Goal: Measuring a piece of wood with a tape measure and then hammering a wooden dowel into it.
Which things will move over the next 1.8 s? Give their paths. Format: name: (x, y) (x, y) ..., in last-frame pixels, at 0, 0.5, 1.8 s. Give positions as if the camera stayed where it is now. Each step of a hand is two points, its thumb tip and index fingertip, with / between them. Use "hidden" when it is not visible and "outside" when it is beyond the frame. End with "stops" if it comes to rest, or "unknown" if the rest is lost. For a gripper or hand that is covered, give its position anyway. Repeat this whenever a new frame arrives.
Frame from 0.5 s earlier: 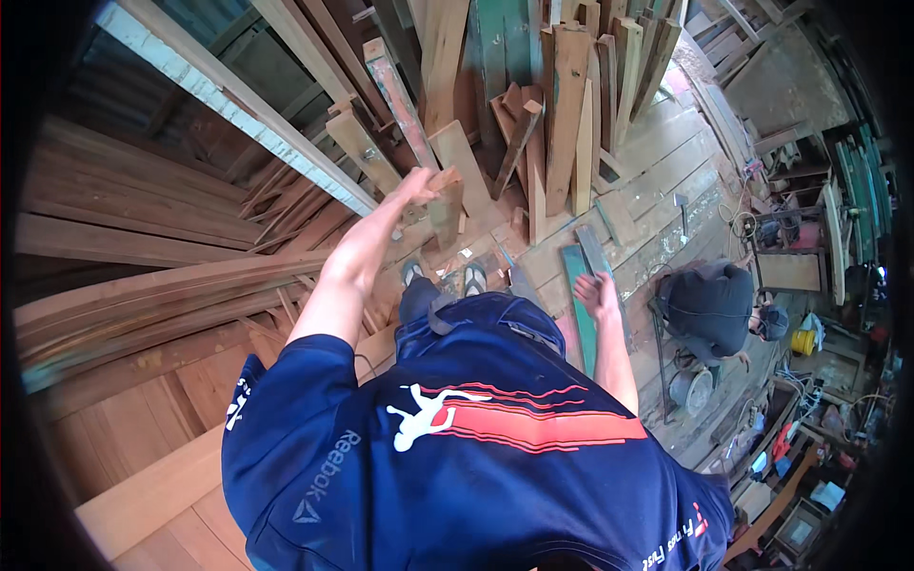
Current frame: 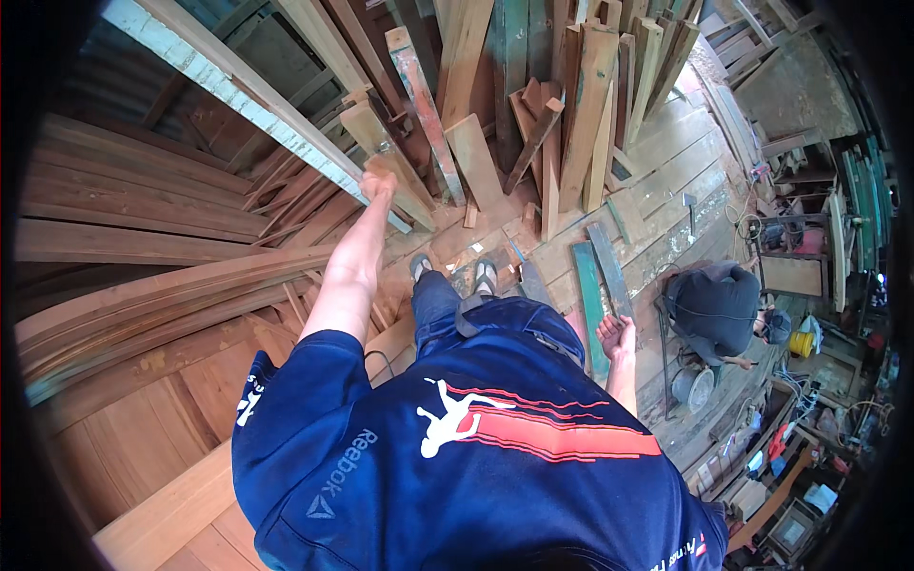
short wooden plank with a green side: (391, 186) (400, 195) (413, 214)
left hand: (390, 174)/(378, 176) (409, 180)/(381, 162) (400, 203)/(377, 183)
right hand: (621, 314)/(608, 314) (618, 316)/(605, 317) (601, 320)/(591, 323)

